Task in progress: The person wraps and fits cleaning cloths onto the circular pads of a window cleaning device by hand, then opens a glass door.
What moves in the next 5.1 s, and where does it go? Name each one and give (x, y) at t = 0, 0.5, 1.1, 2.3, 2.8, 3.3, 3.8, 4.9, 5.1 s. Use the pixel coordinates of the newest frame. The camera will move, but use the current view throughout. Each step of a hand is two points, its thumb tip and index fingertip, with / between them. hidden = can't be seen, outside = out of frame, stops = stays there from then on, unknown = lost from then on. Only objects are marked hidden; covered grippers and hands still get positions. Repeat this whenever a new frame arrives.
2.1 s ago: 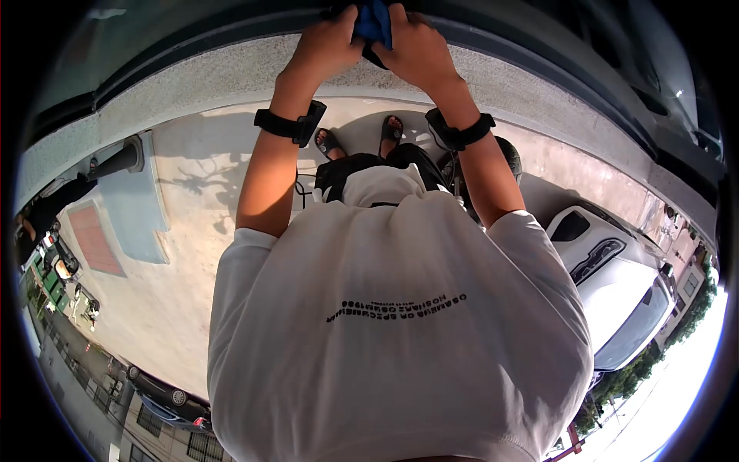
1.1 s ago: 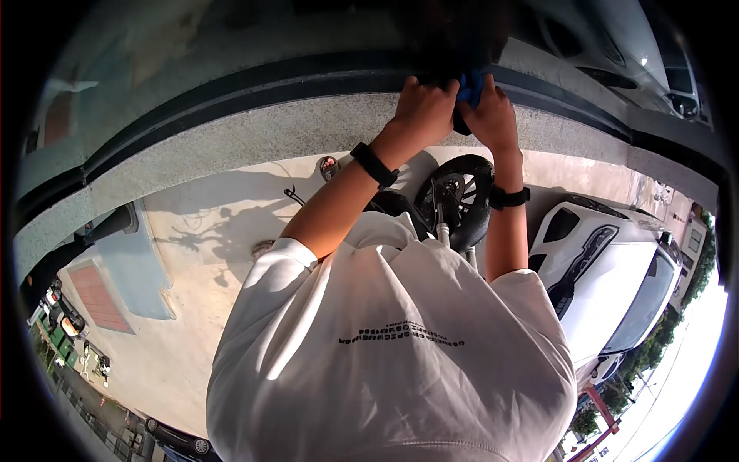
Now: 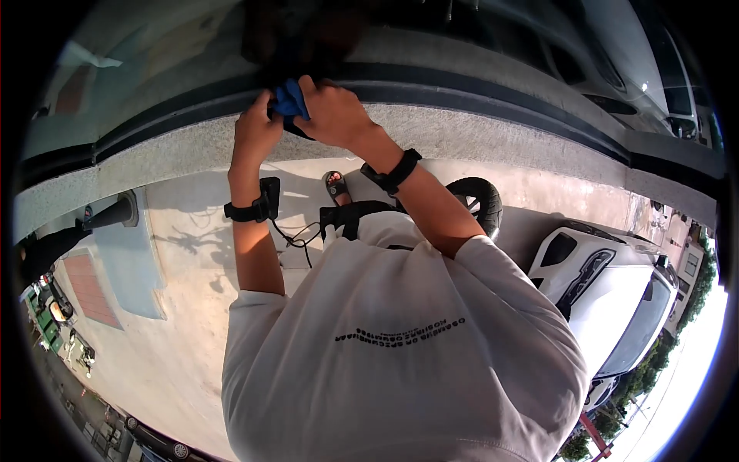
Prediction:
blue and gray microfiber cloth: (290, 103) (439, 101) (553, 132) (332, 101) (478, 112) (574, 142) (581, 148) (573, 140) (591, 151)
left hand: (276, 111)/(275, 94) (425, 108)/(420, 87) (537, 144)/(542, 126) (328, 113)/(316, 88) (468, 120)/(466, 95) (560, 141)/(565, 132) (568, 146)/(579, 137) (546, 162)/(550, 156) (548, 157)/(548, 155)
right hand: (301, 117)/(310, 93) (448, 116)/(460, 95) (549, 138)/(562, 130) (346, 117)/(351, 86) (482, 126)/(492, 101) (570, 146)/(582, 134) (576, 152)/(590, 141) (571, 147)/(582, 143) (591, 154)/(600, 150)

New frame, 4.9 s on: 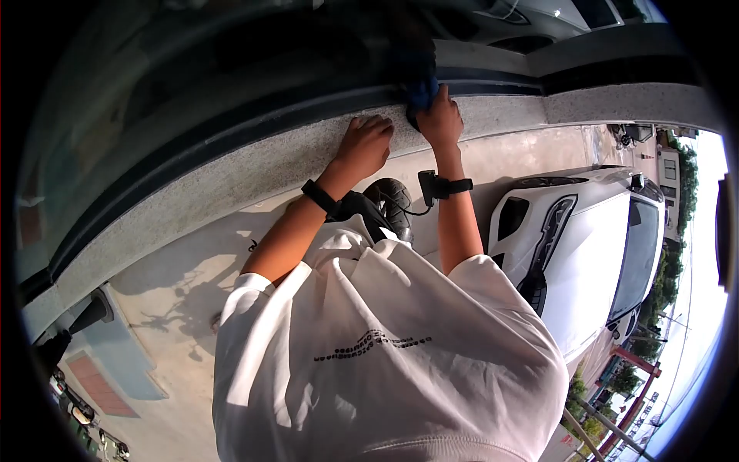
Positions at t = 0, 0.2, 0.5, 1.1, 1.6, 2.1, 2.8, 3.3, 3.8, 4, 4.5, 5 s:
blue and gray microfiber cloth: (421, 97) (469, 97) (504, 98) (529, 104) (482, 94) (353, 102) (243, 142) (196, 156) (155, 185) (168, 185) (151, 193) (160, 193)
left hand: (385, 143)/(390, 132) (388, 135)/(389, 132) (398, 132)/(399, 125) (420, 124)/(414, 122) (416, 132)/(414, 121) (349, 132)/(341, 125) (269, 177)/(237, 155) (229, 182)/(176, 163) (183, 203)/(141, 191) (191, 207)/(152, 188) (171, 206)/(139, 193) (173, 212)/(145, 190)
right hand: (421, 106)/(436, 94) (469, 102)/(481, 91) (501, 91)/(515, 86) (527, 95)/(537, 92) (477, 91)/(490, 92) (352, 117)/(366, 102) (244, 158)/(260, 135) (210, 162)/(210, 150) (165, 202)/(166, 183) (180, 204)/(182, 180) (167, 206)/(165, 188) (180, 202)/(171, 188)

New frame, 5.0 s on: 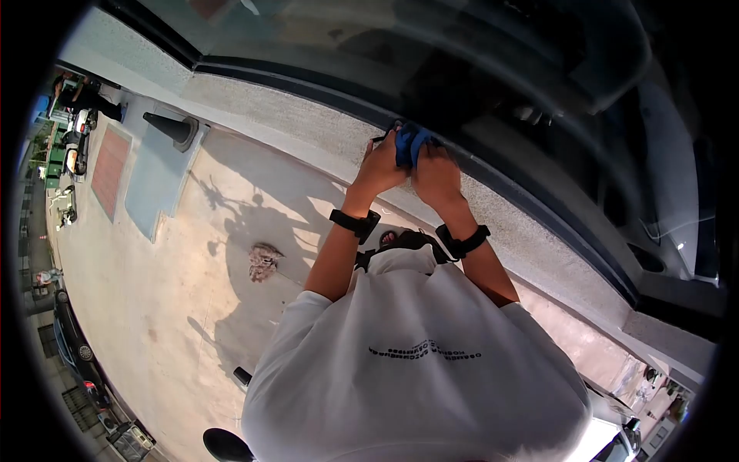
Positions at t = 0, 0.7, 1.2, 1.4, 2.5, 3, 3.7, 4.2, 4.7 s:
blue and gray microfiber cloth: (410, 144) (409, 143) (418, 145) (398, 132) (343, 125) (343, 123) (442, 151) (393, 126) (521, 204)
left hand: (405, 167)/(398, 127) (401, 162)/(389, 124) (406, 158)/(397, 126) (387, 147)/(381, 116) (345, 149)/(332, 133) (349, 149)/(329, 125) (433, 161)/(426, 137) (388, 138)/(383, 119) (507, 213)/(500, 199)
right hand: (417, 167)/(422, 152) (423, 170)/(423, 153) (419, 173)/(431, 149) (402, 164)/(414, 140) (354, 139)/(353, 113) (355, 132)/(356, 112) (458, 169)/(465, 153) (411, 154)/(417, 135) (526, 219)/(536, 203)

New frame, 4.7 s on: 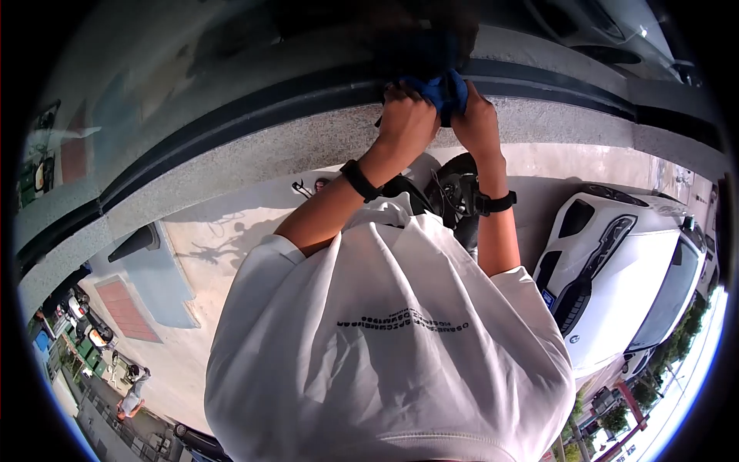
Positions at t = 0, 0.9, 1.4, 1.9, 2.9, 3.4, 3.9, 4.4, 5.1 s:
blue and gray microfiber cloth: (441, 94) (245, 138) (180, 165) (261, 139) (290, 115) (174, 170) (145, 187) (193, 166) (193, 154)
left hand: (432, 113)/(414, 104) (247, 159)/(229, 135) (180, 176)/(161, 165) (250, 158)/(237, 137) (283, 146)/(272, 135) (172, 184)/(163, 162) (146, 196)/(130, 184) (186, 168)/(179, 163) (190, 180)/(187, 161)
right hand: (458, 106)/(458, 82) (265, 156)/(258, 128) (205, 175)/(192, 161) (277, 144)/(264, 112) (303, 124)/(300, 106) (179, 190)/(179, 165) (164, 196)/(151, 182) (198, 175)/(201, 163) (202, 179)/(185, 146)

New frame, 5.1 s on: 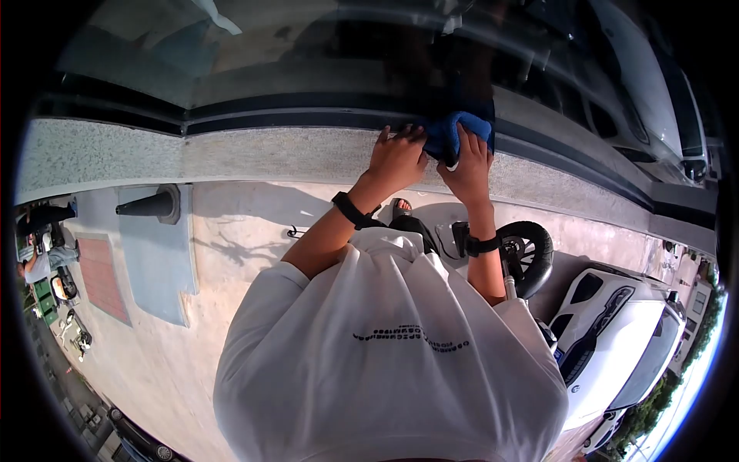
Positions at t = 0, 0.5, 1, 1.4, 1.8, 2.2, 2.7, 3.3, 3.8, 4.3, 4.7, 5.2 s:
blue and gray microfiber cloth: (453, 135) (321, 118) (273, 121) (372, 126) (429, 134) (379, 128) (248, 127) (250, 125) (313, 129) (211, 98) (221, 124) (194, 96)
left hand: (421, 156)/(424, 135) (291, 134)/(291, 117) (257, 138)/(243, 117) (352, 141)/(347, 117) (409, 154)/(410, 129) (355, 153)/(357, 121) (233, 147)/(228, 124) (238, 143)/(233, 122) (293, 136)/(295, 124) (203, 115)/(232, 102) (214, 132)/(219, 131) (222, 117)/(219, 101)
right hand: (443, 162)/(458, 124) (325, 141)/(313, 113) (278, 145)/(266, 119) (377, 148)/(381, 127) (429, 151)/(435, 140) (377, 145)/(383, 134) (244, 146)/(252, 135) (250, 146)/(255, 136) (317, 141)/(316, 125) (190, 111)/(173, 97) (211, 132)/(199, 120) (191, 88)/(164, 73)

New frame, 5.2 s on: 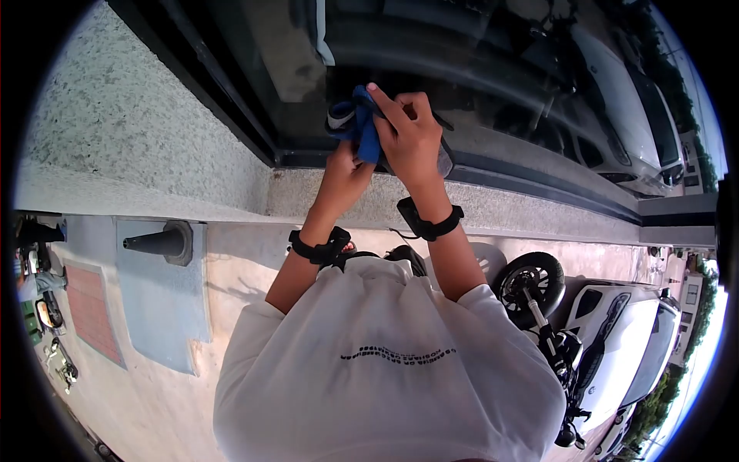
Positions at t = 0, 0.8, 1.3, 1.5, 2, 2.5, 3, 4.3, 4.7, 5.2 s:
blue and gray microfiber cloth: (364, 126) (361, 117) (372, 118) (384, 120) (409, 118) (406, 145) (374, 137) (339, 118) (353, 138) (388, 130)
left hand: (378, 157)/(367, 138) (365, 134)/(370, 96) (373, 127)/(389, 92) (376, 137)/(398, 103) (378, 126)/(390, 85) (382, 163)/(401, 137) (351, 145)/(345, 111) (321, 116)/(277, 82) (319, 149)/(309, 121) (330, 142)/(336, 144)
right hand: (382, 118)/(372, 88) (377, 158)/(399, 136) (394, 151)/(390, 160) (398, 149)/(395, 152) (449, 155)/(442, 138) (420, 169)/(422, 166) (406, 152)/(397, 149) (386, 122)/(366, 116) (369, 135)/(358, 140) (365, 165)/(400, 121)

